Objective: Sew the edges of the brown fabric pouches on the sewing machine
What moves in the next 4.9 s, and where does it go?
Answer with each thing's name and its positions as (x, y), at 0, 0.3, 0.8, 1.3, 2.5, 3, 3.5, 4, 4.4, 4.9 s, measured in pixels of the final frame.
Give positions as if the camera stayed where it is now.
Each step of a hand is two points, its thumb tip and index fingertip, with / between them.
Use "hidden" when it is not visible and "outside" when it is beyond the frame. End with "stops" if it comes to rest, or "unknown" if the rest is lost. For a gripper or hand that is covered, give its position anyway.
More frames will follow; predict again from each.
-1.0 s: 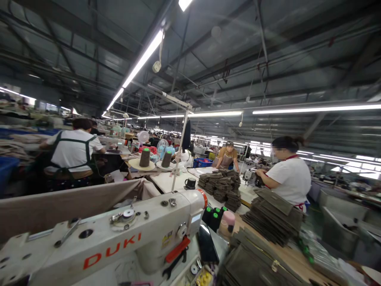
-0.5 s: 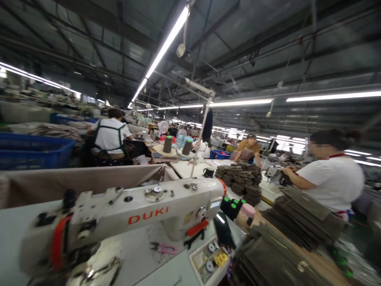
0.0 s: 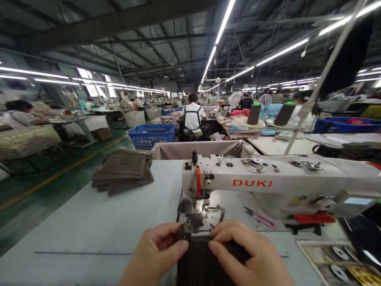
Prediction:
brown fabric pouch: (202, 261) (200, 258) (159, 258) (171, 217) (171, 215) (171, 215) (172, 214) stops
left hand: (193, 242)/(195, 230) (192, 240)/(194, 233) (179, 229)/(186, 221) (191, 201)/(193, 202) (190, 214)/(198, 212) (190, 214)/(197, 213) (190, 238)/(196, 223) (190, 228)/(197, 222) (188, 227)/(196, 220) (189, 228)/(201, 219)
right hand: (215, 244)/(215, 248) (214, 241)/(216, 247) (185, 267)/(177, 263) (197, 219)/(192, 219) (198, 220)/(191, 217) (198, 223)/(191, 219) (220, 224)/(207, 215) (206, 225)/(205, 226) (200, 235)/(198, 231) (198, 235)/(197, 239)

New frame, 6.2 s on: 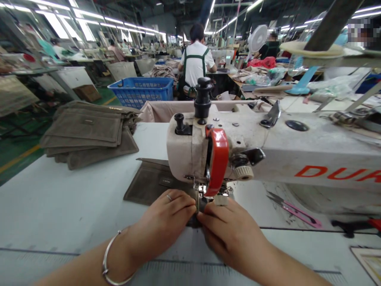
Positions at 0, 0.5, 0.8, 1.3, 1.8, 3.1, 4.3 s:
brown fabric pouch: (164, 189) (163, 188) (163, 187) (162, 187) (163, 184) (162, 173) (173, 239)
left hand: (191, 214)/(199, 211) (192, 214)/(198, 213) (193, 211)/(196, 213) (191, 214)/(198, 215) (192, 206)/(198, 210) (189, 187)/(196, 188) (176, 208)/(197, 199)
right hand: (208, 226)/(197, 219) (208, 226)/(196, 221) (208, 225)/(198, 219) (213, 227)/(196, 217) (210, 224)/(193, 208) (207, 211)/(197, 197) (204, 216)/(197, 209)

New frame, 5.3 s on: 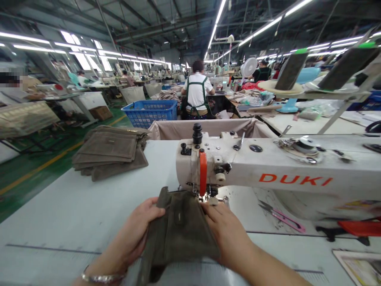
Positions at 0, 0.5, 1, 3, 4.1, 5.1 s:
brown fabric pouch: (179, 229) (179, 237) (177, 231) (175, 226) (175, 215) (176, 191)
left hand: (169, 210)/(171, 203) (169, 274)/(196, 222) (167, 268)/(198, 226) (188, 279)/(198, 272) (188, 254)/(197, 262) (189, 214)/(198, 214)
right hand: (200, 234)/(192, 216) (197, 243)/(196, 237) (199, 248)/(198, 248) outside/(201, 283) unknown

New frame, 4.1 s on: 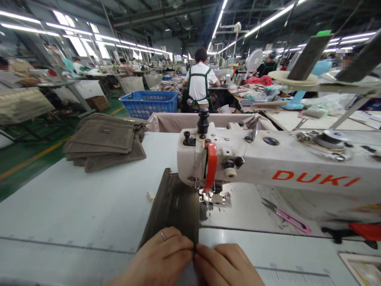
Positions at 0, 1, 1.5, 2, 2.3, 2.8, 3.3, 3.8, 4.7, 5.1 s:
brown fabric pouch: (174, 211) (176, 186) (174, 173) (174, 172) (158, 205) (163, 220) (163, 220) (166, 205) (168, 187) (167, 190)
left hand: (188, 254)/(197, 262) (189, 210)/(198, 210) (190, 193)/(197, 198) (190, 192)/(195, 197) (192, 203)/(198, 204) (190, 249)/(197, 218) (196, 249)/(202, 234) (193, 227)/(203, 216) (190, 208)/(196, 208) (195, 208)/(199, 210)

